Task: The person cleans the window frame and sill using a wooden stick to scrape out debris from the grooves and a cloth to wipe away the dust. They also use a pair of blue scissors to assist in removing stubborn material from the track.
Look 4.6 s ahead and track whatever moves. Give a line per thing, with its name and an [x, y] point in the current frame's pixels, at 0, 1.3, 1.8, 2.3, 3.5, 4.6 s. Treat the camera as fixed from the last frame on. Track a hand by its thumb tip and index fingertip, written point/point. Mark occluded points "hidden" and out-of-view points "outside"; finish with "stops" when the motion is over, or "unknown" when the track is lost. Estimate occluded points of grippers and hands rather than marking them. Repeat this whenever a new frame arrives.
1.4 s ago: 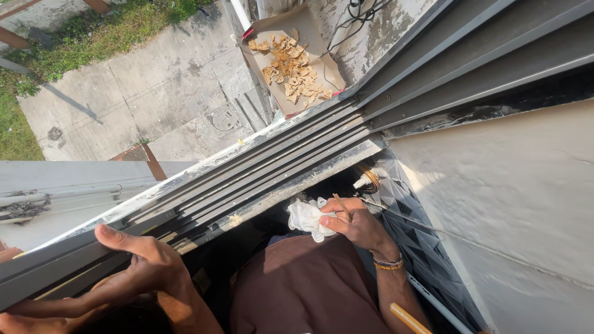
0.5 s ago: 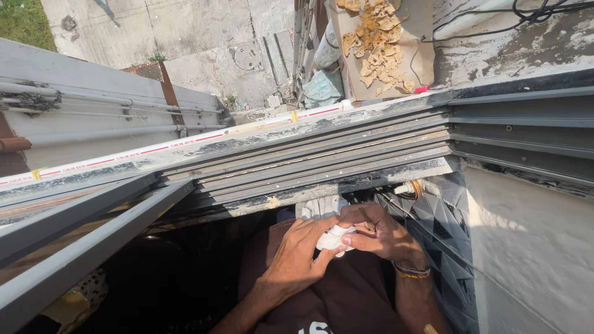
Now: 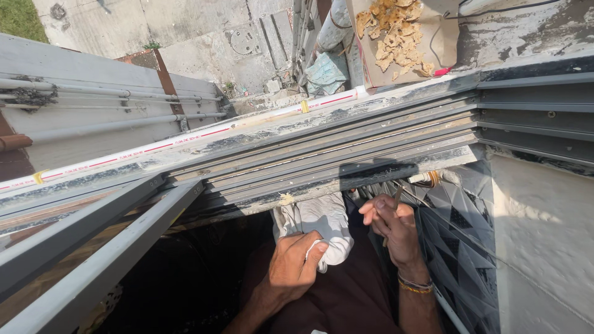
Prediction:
white cloth: [318, 227] [291, 228] [298, 214] [386, 202] [369, 161] [365, 157]
thin wooden stick: [394, 204] [371, 237] [445, 174] [495, 188] [496, 159] [484, 139]
left hand: [325, 245]/[321, 244] [299, 245]/[297, 243] [295, 213]/[296, 211] [389, 201]/[382, 197] [335, 157]/[348, 134] [333, 153]/[344, 131]
right hand: [377, 204]/[363, 211] [364, 233]/[356, 234] [444, 171]/[449, 162] [498, 185]/[506, 180] [493, 156]/[498, 156] [485, 150]/[493, 146]

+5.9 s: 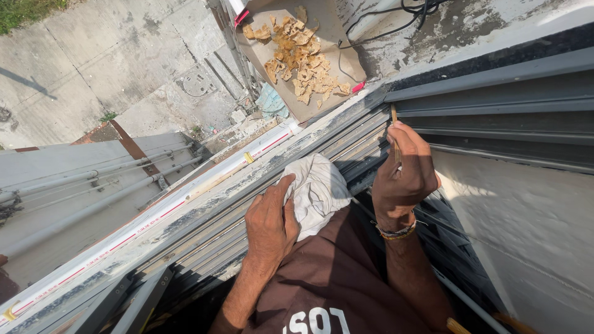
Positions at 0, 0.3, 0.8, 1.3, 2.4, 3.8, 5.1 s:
thin wooden stick: [395, 135] [392, 130] [394, 129] [400, 122] [399, 118] [391, 119] [381, 136]
right hand: [395, 133]/[394, 126] [394, 129]/[391, 118] [391, 130]/[389, 122] [404, 131]/[400, 124] [401, 115]/[404, 107] [394, 121]/[398, 110] [379, 135]/[378, 125]

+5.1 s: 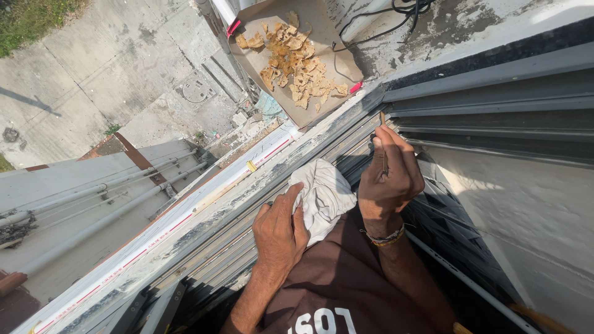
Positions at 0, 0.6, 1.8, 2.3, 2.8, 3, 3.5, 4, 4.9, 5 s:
white cloth: [323, 195] [322, 195] [323, 197] [326, 197] [332, 203] [331, 207] [279, 251] [235, 299] [264, 248] [267, 229]
thin wooden stick: [383, 137] [388, 132] [387, 137] [375, 136] [411, 147] [413, 142] [418, 154] [414, 167] [422, 163] [414, 159]
left hand: [297, 206]/[298, 185] [296, 205]/[298, 185] [297, 207]/[299, 186] [300, 207]/[301, 186] [306, 209]/[307, 189] [302, 211]/[298, 189] [231, 258]/[238, 238] [193, 330]/[169, 294] [283, 247]/[283, 227] [287, 234]/[288, 213]
right hand: [380, 136]/[380, 126] [381, 134]/[382, 121] [385, 139]/[384, 129] [367, 147]/[368, 141] [407, 137]/[403, 133] [408, 135]/[405, 132] [416, 145]/[412, 139] [417, 156]/[410, 148] [418, 158]/[422, 149] [412, 155]/[418, 146]

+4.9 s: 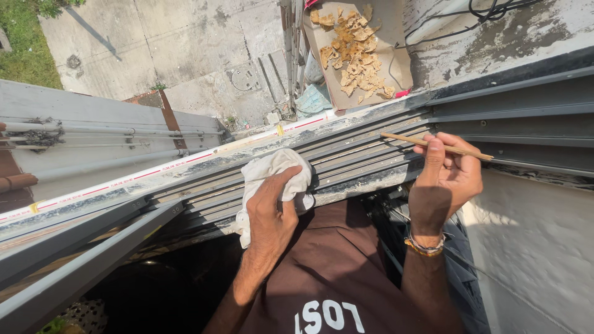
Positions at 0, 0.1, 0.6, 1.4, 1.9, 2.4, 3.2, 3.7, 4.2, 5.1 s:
white cloth: [271, 181] [280, 165] [314, 138] [345, 138] [391, 124] [298, 166] [261, 169] [162, 197] [192, 189] [161, 195]
thin wooden stick: [436, 146] [431, 139] [413, 138] [380, 136] [425, 123] [317, 169] [294, 166] [178, 194] [213, 182] [174, 198]
left hand: [288, 188]/[295, 166] [295, 177]/[303, 155] [341, 162]/[348, 129] [346, 160]/[332, 131] [374, 162]/[373, 140] [293, 199]/[289, 182] [272, 211]/[258, 184] [190, 218]/[168, 207] [223, 216]/[197, 196] [195, 214]/[173, 204]
right hand: [435, 138]/[440, 132] [430, 134]/[437, 128] [413, 129]/[417, 126] [374, 131]/[374, 127] [418, 119]/[411, 110] [310, 160]/[308, 154] [286, 164]/[286, 160] [172, 197]/[167, 192] [208, 185]/[202, 181] [174, 202]/[167, 196]

